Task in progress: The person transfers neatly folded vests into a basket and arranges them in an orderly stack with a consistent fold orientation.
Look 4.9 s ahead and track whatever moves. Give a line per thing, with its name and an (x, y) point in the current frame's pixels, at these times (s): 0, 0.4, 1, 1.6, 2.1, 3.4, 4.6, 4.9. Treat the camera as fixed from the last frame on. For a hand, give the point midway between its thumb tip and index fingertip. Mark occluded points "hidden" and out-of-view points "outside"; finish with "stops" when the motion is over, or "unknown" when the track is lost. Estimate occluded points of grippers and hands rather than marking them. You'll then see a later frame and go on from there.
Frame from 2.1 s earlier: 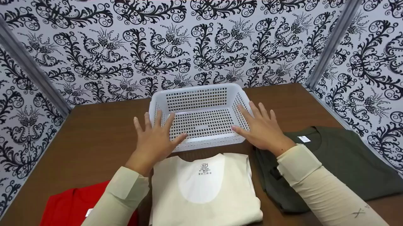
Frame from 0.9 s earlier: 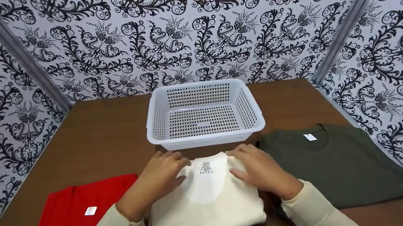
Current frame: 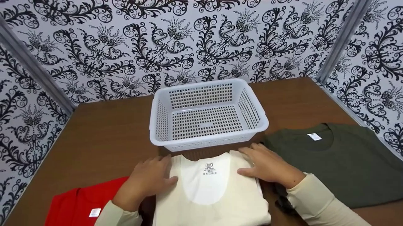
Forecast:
left hand: (174, 170) (176, 172) (177, 175) (176, 177) (177, 178) (179, 177) (182, 176) (185, 177)
right hand: (240, 163) (240, 167) (238, 167) (238, 166) (238, 167) (236, 165) (238, 172) (236, 174)

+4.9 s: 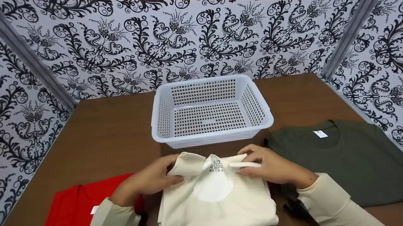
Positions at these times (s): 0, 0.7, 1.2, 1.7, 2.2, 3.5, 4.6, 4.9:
cream folded vest: (217, 191) (217, 191) (216, 192) (216, 193) (217, 193) (218, 154) (214, 108) (214, 103)
left hand: (188, 174) (183, 182) (184, 181) (180, 189) (180, 194) (177, 148) (183, 107) (181, 100)
right hand: (240, 172) (245, 168) (244, 189) (242, 186) (242, 185) (254, 141) (243, 94) (242, 91)

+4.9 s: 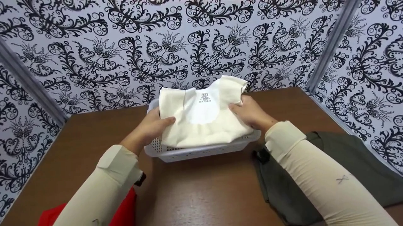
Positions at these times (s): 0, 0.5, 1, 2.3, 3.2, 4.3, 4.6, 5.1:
cream folded vest: (205, 117) (202, 127) (200, 135) (200, 135) (200, 135) stops
dark green folded shirt: (343, 166) (343, 166) (343, 166) (343, 166) (343, 166) (343, 166) (343, 166) (326, 177)
left hand: (173, 116) (172, 124) (172, 125) (182, 144) unknown
right hand: (232, 106) (228, 119) (227, 128) (219, 135) (218, 133) (238, 152) (272, 165) (283, 177)

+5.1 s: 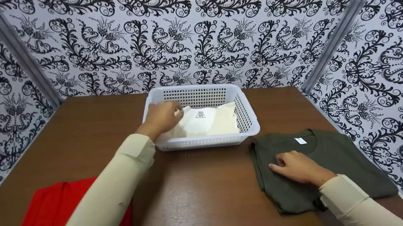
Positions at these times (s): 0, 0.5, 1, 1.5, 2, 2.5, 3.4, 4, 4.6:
dark green folded shirt: (320, 168) (313, 173) (293, 179) (270, 184) (256, 185) (241, 186) (235, 186) (236, 187) (238, 187)
left hand: (184, 115) (212, 140) (220, 169) (215, 191) (202, 195) (186, 193) (182, 195) stops
right hand: (277, 168) (269, 177) (251, 188) (230, 201) (222, 205) (210, 215) (233, 185) (258, 154) (261, 151)

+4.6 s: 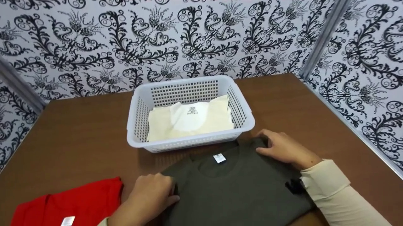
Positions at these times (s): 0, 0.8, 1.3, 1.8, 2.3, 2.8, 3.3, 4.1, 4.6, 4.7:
dark green folded shirt: (234, 187) (236, 188) (235, 187) (237, 187) (227, 192) (226, 193) (222, 192) (220, 192) (221, 197) (221, 198)
left hand: (174, 202) (177, 184) (174, 186) (172, 195) (165, 184) (162, 199) (163, 185) (161, 197) (162, 208) (161, 212)
right hand: (257, 145) (260, 144) (260, 145) (263, 151) (266, 159) (268, 173) (262, 171) (257, 171) (268, 178) (273, 180)

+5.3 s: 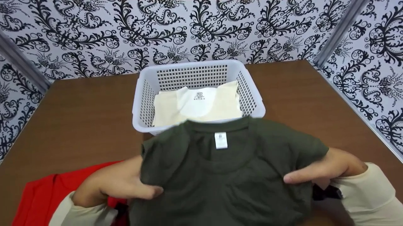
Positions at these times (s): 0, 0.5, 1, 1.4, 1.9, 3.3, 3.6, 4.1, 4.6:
dark green folded shirt: (224, 176) (218, 152) (209, 114) (203, 99) (200, 96) (202, 101) stops
left hand: (171, 177) (155, 139) (147, 91) (148, 80) (147, 77) (161, 87) (165, 101) (164, 103) (157, 97)
right hand: (282, 165) (278, 139) (266, 87) (251, 77) (246, 72) (240, 67) (231, 89) (229, 97) (225, 84)

